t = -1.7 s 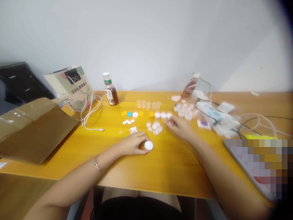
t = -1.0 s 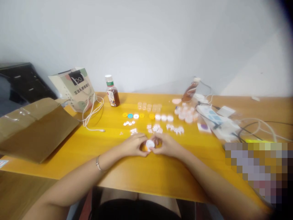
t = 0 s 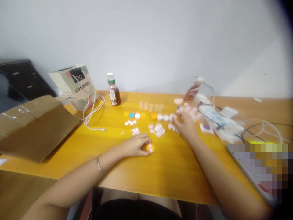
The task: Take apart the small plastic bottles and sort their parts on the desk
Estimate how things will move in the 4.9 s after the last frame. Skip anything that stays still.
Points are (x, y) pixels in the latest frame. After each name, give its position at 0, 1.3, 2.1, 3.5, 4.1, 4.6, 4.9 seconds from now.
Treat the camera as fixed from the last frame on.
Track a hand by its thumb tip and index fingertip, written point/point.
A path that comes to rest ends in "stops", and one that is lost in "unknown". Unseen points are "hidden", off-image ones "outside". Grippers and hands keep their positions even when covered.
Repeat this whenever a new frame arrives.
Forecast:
small white plastic insert: (150, 147) (154, 146) (153, 145) hidden (136, 130) stops
left hand: (150, 152)/(150, 147) (152, 148)/(153, 147) (151, 145)/(150, 145) (144, 136)/(146, 137) (153, 145)/(153, 144) (149, 141)/(149, 140) (138, 131)/(137, 130)
right hand: (174, 118)/(176, 116) (154, 150)/(154, 145) stops

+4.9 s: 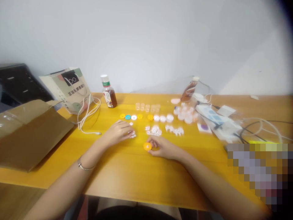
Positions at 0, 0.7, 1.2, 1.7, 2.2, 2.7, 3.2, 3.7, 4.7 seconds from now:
left hand: (133, 134)/(133, 133) (129, 135)/(127, 136) (146, 145)/(144, 145) (146, 145)/(145, 145) (146, 145)/(145, 145) (145, 147)/(145, 147) (145, 147)/(146, 148) (143, 141)/(143, 141) (119, 135)/(117, 137)

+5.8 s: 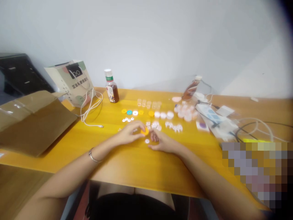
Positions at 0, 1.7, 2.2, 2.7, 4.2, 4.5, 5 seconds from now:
orange plastic disc: (145, 131) (119, 110) stops
clear plastic bottle cover: hidden hidden hidden (187, 109) (148, 139) (149, 140) (149, 142)
white round bottle base: hidden hidden hidden (188, 111) (152, 137) (152, 139) (152, 142)
left hand: (144, 134)/(144, 131) (149, 145)/(153, 142) (147, 147)/(151, 149) (135, 122)/(137, 121) (148, 144)/(144, 138) (148, 145)/(144, 140) (147, 149)/(145, 144)

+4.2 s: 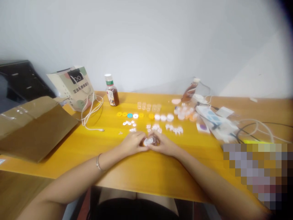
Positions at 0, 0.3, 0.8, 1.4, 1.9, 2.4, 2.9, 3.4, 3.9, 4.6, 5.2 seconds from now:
orange plastic disc: (119, 114) (119, 114) (119, 114) (119, 114) (119, 114) (123, 113) (125, 115) stops
white round bottle base: (152, 141) (152, 142) (153, 146) (151, 146) (152, 144) (151, 143) (152, 142) (150, 141) (149, 141) stops
left hand: (149, 147)/(145, 142) (148, 148)/(145, 144) (148, 152)/(146, 147) (147, 153)/(145, 148) (121, 115)/(120, 110) (123, 115)/(123, 111) (141, 135)/(140, 129) (150, 148)/(148, 142) (149, 148)/(148, 142) (147, 155)/(147, 140) (149, 147)/(153, 136)
right hand: (148, 145)/(150, 139) (146, 144)/(155, 146) (146, 148)/(155, 149) (150, 152)/(150, 148) (147, 148)/(151, 142) (147, 146)/(151, 143) (147, 146)/(151, 141) (151, 145)/(149, 135) (149, 144)/(148, 133) (146, 149)/(149, 143) (148, 148)/(148, 142)

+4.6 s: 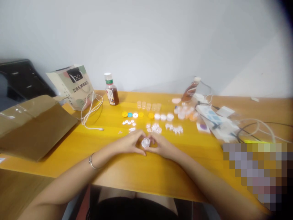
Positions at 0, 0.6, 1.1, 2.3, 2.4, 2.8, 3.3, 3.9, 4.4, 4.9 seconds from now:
clear plastic bottle cover: (146, 142) (147, 141) (145, 143) (134, 105) stops
white plastic inner mechanism: hidden hidden hidden (145, 143) (146, 143) (146, 143) (145, 143) (145, 142) (146, 142) (143, 132)
left hand: (146, 155)/(147, 140) (148, 147)/(152, 135) (150, 149)/(148, 138) (134, 107)/(133, 101) (135, 107)/(134, 101) (128, 105)/(128, 104) (126, 117)/(125, 107) (140, 136)/(143, 132) (145, 144)/(146, 143) (145, 135)/(144, 134)

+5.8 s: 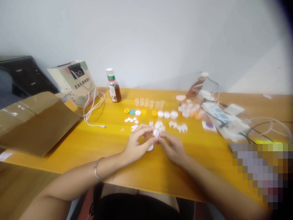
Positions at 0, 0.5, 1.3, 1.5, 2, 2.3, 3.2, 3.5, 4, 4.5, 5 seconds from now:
left hand: (155, 139)/(156, 132) (151, 137)/(152, 131) (150, 137)/(153, 132) (149, 137)/(153, 133) (148, 134)/(151, 132) (149, 135)/(150, 133) (151, 139)/(153, 132) (149, 137)/(153, 131) (150, 138)/(154, 134) (151, 135)/(153, 130) (149, 136)/(153, 130)
right hand: (158, 139)/(154, 141) (156, 135)/(153, 133) (155, 135)/(153, 133) (156, 135)/(151, 134) (155, 134)/(152, 132) (155, 133)/(153, 132) (154, 135)/(153, 135) (153, 135)/(152, 133) (154, 135)/(153, 135) (156, 130)/(154, 130) (154, 130)/(156, 132)

